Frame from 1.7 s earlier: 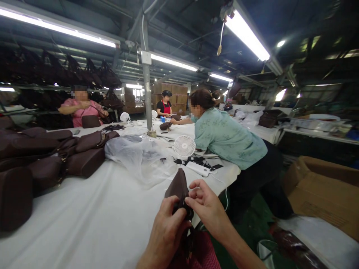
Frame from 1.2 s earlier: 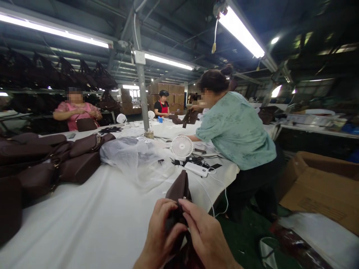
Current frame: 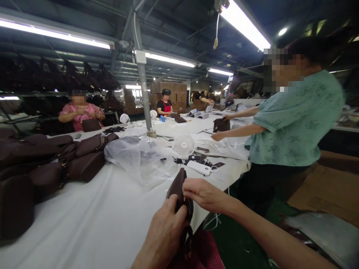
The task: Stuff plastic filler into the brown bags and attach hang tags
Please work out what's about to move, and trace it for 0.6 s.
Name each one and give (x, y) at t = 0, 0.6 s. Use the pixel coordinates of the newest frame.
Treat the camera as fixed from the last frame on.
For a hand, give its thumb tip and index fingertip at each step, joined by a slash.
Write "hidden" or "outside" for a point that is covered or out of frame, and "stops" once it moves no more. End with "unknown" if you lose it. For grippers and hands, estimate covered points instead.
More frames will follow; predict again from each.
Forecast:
brown leather bag: (179, 200) (171, 202)
left hand: (180, 219)/(186, 214) (183, 222)/(165, 197)
right hand: (184, 192)/(189, 200) (168, 204)/(176, 211)

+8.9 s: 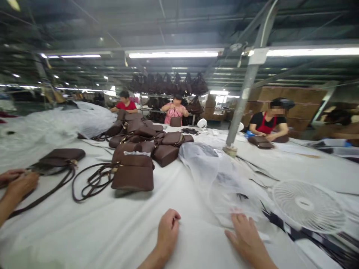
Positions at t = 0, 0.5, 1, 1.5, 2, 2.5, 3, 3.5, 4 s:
brown leather bag with strap and gold charm: (134, 174) (132, 181) (186, 218) (183, 262) (178, 256) (178, 254) (183, 259) (178, 254) (179, 252)
clear plastic filler: (136, 154) (138, 158) (179, 167) (192, 227) (173, 223) (176, 221) (180, 233) (181, 232) (184, 228)
left hand: (174, 224)/(179, 222) (133, 166)/(135, 162) (175, 189)/(177, 183) (186, 252)/(183, 258) (156, 236)/(157, 209) (155, 242)/(160, 212) (170, 264)/(180, 267) (140, 234)/(143, 242) (140, 197)/(156, 197)

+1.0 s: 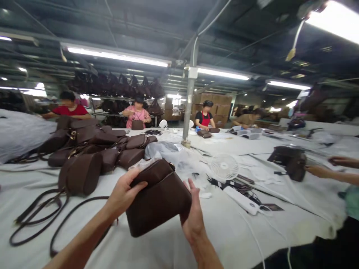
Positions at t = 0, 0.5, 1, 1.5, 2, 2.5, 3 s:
brown leather bag with strap and gold charm: (158, 198) (160, 234) (156, 234) (156, 232) (159, 232) (156, 232) (157, 230)
clear plastic filler: (147, 161) (164, 205) (149, 211) (151, 208) (155, 214) (156, 213) (158, 211)
left hand: (145, 180)/(147, 174) (161, 225)/(160, 230) (134, 229)/(132, 206) (134, 234)/(135, 207) (149, 238)/(157, 237) (117, 236)/(122, 242) (112, 202)/(129, 197)

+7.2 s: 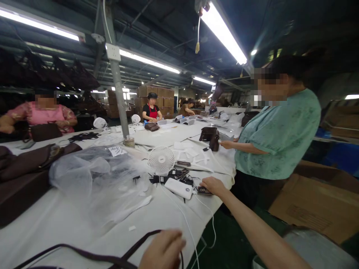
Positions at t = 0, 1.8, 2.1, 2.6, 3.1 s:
bunch of black hang tags: (173, 176) (175, 176) (168, 179) (169, 177) (185, 174)
dark hang tag: (204, 191) hidden (201, 175) (201, 175) hidden
right hand: (201, 182)/(204, 187) (181, 187)/(179, 181) (183, 187)/(174, 176) (180, 177)/(174, 175) (201, 171)/(191, 166)

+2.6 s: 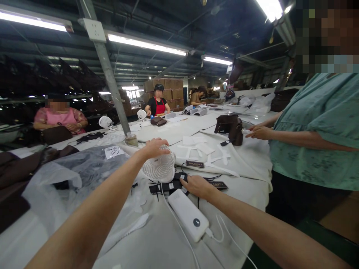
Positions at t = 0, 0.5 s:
bunch of black hang tags: (173, 185) (195, 178)
right hand: (188, 184)/(181, 180) (219, 174)/(204, 167)

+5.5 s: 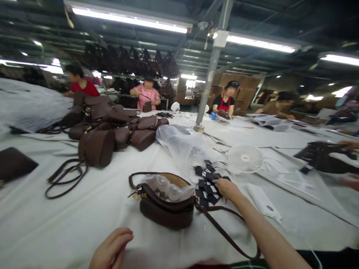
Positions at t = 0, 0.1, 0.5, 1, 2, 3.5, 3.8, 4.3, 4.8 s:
dark hang tag with gold lettering: hidden hidden (212, 253) outside hidden (154, 203) (151, 203) (148, 206) (150, 202)
right hand: (217, 185)/(214, 185) (221, 182)/(217, 184) (212, 250)/(193, 238) outside/(180, 250) (140, 191)/(145, 197) (145, 183)/(144, 182) (138, 179)/(138, 185) (137, 180)/(139, 180) (143, 175)/(140, 179)

